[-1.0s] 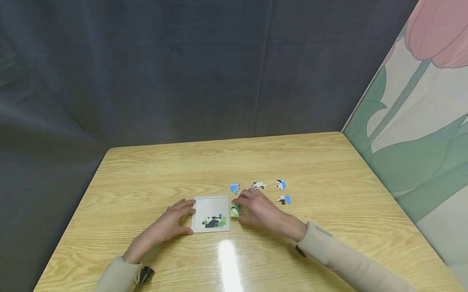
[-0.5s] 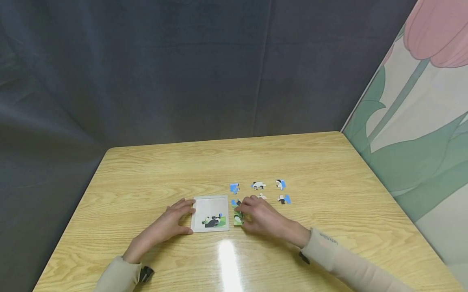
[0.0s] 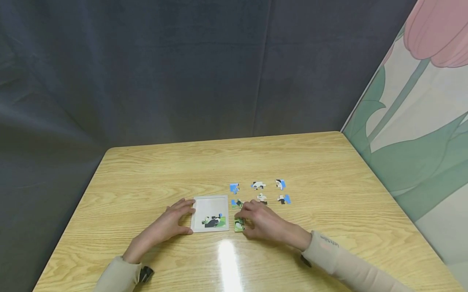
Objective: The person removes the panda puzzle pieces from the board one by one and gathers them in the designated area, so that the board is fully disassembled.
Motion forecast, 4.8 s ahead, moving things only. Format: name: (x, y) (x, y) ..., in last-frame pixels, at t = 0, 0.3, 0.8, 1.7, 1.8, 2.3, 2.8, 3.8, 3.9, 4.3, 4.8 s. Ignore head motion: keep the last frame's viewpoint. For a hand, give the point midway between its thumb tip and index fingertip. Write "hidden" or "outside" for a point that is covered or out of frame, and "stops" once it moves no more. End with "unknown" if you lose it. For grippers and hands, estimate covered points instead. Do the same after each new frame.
right hand: (245, 225) (245, 228) (245, 229) (245, 229) (243, 227) (227, 215) (217, 223) (217, 224) (217, 223) stops

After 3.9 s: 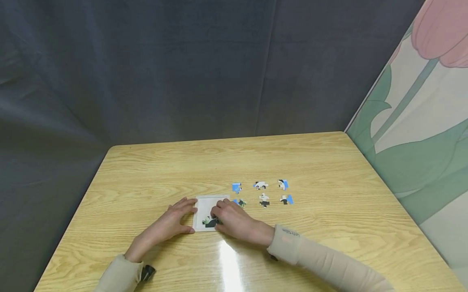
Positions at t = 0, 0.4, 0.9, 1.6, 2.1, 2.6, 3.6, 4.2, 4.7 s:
black and green panda body puzzle piece: (210, 221) (207, 221) (206, 222) (204, 221) (214, 212) (225, 209) (247, 208) (257, 216) (263, 222)
right hand: (219, 222) (219, 220) (217, 220) (215, 219) (224, 211) (234, 209) (256, 208) (266, 216) (272, 222)

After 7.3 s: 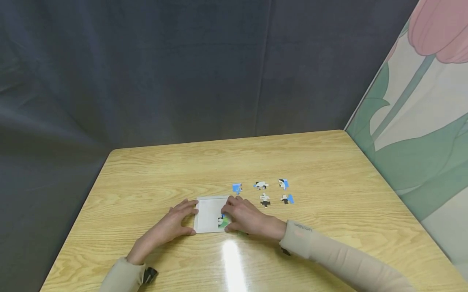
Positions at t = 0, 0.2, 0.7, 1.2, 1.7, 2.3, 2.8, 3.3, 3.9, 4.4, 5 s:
green corner puzzle piece with blue spot: (223, 221) (223, 221) (223, 221) (222, 221) (221, 221) (221, 223) (220, 224) (223, 220) (238, 215) (251, 214) (273, 209)
right hand: (229, 223) (228, 223) (228, 224) (227, 224) (225, 225) (226, 225) (225, 225) (228, 222) (243, 217) (257, 216) (278, 210)

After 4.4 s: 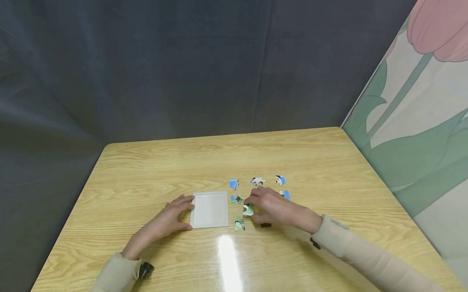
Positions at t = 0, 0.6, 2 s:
green corner puzzle piece with blue spot: (248, 209) (269, 205) (290, 217)
right hand: (253, 212) (275, 206) (296, 218)

